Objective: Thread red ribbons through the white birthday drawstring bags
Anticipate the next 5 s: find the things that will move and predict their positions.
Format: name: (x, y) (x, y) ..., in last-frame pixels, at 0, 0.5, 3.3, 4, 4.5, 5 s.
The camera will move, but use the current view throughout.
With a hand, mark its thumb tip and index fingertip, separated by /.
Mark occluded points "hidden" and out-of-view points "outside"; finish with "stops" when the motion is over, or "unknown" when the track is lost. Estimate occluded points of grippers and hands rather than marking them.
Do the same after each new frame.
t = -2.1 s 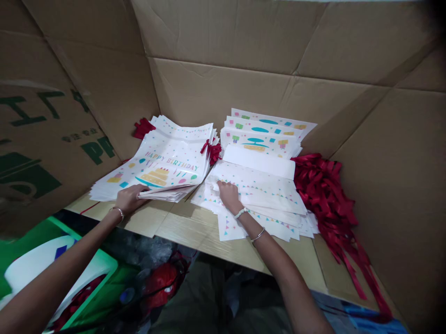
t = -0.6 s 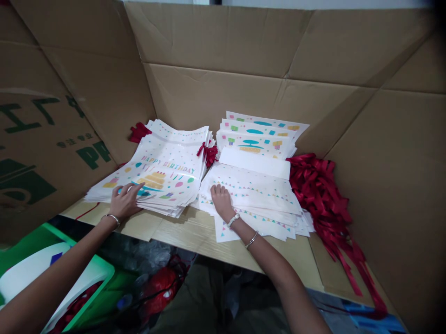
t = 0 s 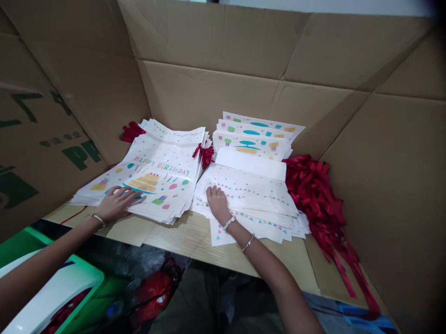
left hand: (132, 206)/(142, 195) (129, 206)/(139, 196) (117, 184)/(117, 179) (193, 178)/(184, 173) unknown
right hand: (212, 194)/(211, 188) (206, 198)/(202, 187) (159, 213)/(160, 208) (160, 209)/(161, 209) stops

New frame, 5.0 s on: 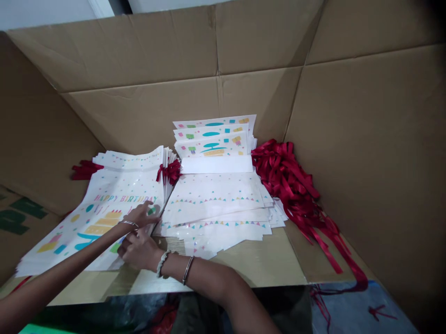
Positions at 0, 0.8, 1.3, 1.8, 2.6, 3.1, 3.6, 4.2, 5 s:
stack of birthday bags with ribbons: (117, 206) (111, 210) (102, 215) (93, 220) (99, 214) (97, 218) stops
thin metal threading rod: hidden hidden hidden hidden hidden hidden hidden (165, 196) (199, 179)
left hand: (158, 218)/(153, 205) (154, 223)/(154, 210) (157, 220)/(155, 209) (153, 210)/(156, 210) (164, 192)/(167, 191) unknown
right hand: (123, 248)/(126, 250) (126, 251)/(129, 250) (131, 270)/(132, 257) (145, 247)/(144, 246) (150, 246)/(147, 247) (152, 247)/(151, 249) (151, 247)/(148, 250) (170, 213)/(172, 205) (214, 194)/(212, 191)

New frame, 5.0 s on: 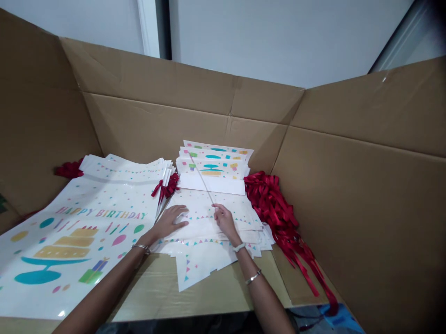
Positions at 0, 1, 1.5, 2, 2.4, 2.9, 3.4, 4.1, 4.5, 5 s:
white birthday drawstring bag: (210, 206) (207, 213) stops
thin metal threading rod: (208, 193) (210, 205) (225, 203) (231, 207) stops
red satin ribbon: hidden hidden hidden hidden hidden (248, 214) (197, 213) (174, 274) (177, 278) (178, 286)
left hand: (187, 219)/(187, 211) (186, 238)/(183, 243) (173, 213)/(167, 214) unknown
right hand: (215, 209)/(211, 207) (231, 214)/(226, 213) (239, 213)/(235, 213) (254, 209)/(252, 205) (264, 207)/(262, 206) (217, 218)/(216, 222) (174, 271)/(174, 272) outside (188, 216)/(186, 213) (187, 216)/(186, 210)

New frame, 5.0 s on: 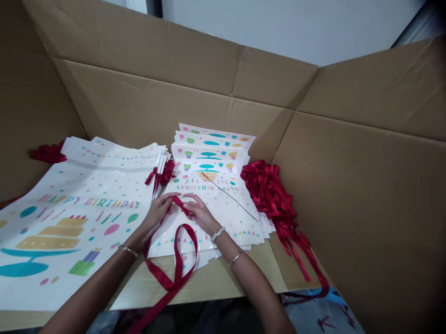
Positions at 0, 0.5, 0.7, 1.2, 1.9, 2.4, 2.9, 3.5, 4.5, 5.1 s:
thin metal threading rod: (229, 196) (229, 196) (229, 196) (228, 195) (195, 222) (184, 235) (184, 236) (186, 236) (182, 229) (179, 223)
red satin ribbon: (176, 274) (176, 276) (176, 278) (176, 279) (174, 284) (174, 284) stops
left hand: (175, 198)/(180, 196) (186, 213)/(187, 215) (186, 206)/(185, 213) (182, 200)/(179, 206) (149, 187)/(145, 192) (147, 186)/(148, 190) (150, 187)/(149, 192) (151, 187)/(149, 193) (146, 187)/(144, 182) (145, 182)/(147, 190)
right hand: (184, 206)/(183, 199) (193, 195)/(197, 201) (187, 200)/(191, 206) (220, 191)/(220, 186) (186, 209)/(184, 211) (176, 224)/(173, 228) (177, 225)/(173, 228) (177, 225)/(173, 229) (177, 224)/(173, 232) (178, 222)/(173, 229)

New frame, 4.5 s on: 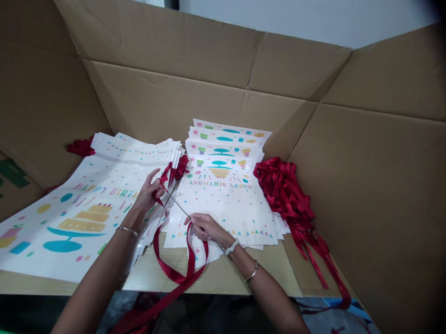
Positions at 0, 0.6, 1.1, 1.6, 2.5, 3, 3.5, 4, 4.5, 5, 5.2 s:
thin metal threading rod: (194, 223) (192, 217) (171, 210) (152, 208) (122, 205) (118, 207) (118, 207) (119, 207) (113, 213) stops
red satin ribbon: (185, 276) (184, 277) (178, 269) (143, 226) (155, 235) (155, 239) stops
left hand: (161, 181)/(160, 176) (161, 176)/(163, 183) (149, 154)/(148, 158) (152, 125)/(155, 126) (183, 203)/(184, 205) (180, 203)/(181, 204) (180, 202)/(181, 203) (180, 204)/(181, 206) (181, 206)/(178, 211) stops
right hand: (190, 218)/(185, 226) (191, 216)/(186, 222) (197, 205)/(187, 212) (198, 212)/(195, 208) (184, 211)/(195, 205) (189, 206)/(191, 205) (191, 204)/(191, 208) stops

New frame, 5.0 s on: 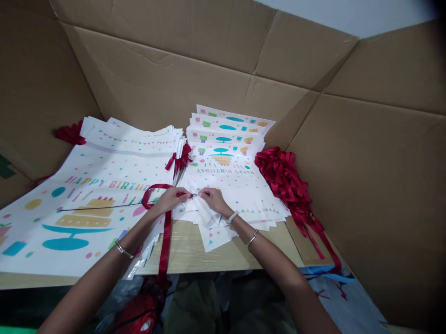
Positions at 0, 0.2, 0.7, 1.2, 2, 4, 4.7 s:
thin metal threading rod: (125, 205) (125, 205) (122, 210) (117, 216) (111, 218) (121, 212) (138, 198)
left hand: (191, 194)/(188, 200) (191, 194)/(188, 200) (190, 196)/(186, 202) (188, 198)/(185, 203) (185, 202)/(181, 205) (190, 196)/(184, 197) (196, 191)/(190, 193)
right hand: (201, 194)/(197, 198) (201, 194)/(197, 198) (199, 195)/(196, 199) (199, 195)/(196, 200) (195, 201)/(191, 200) (199, 202)/(201, 183) (200, 197)/(200, 179)

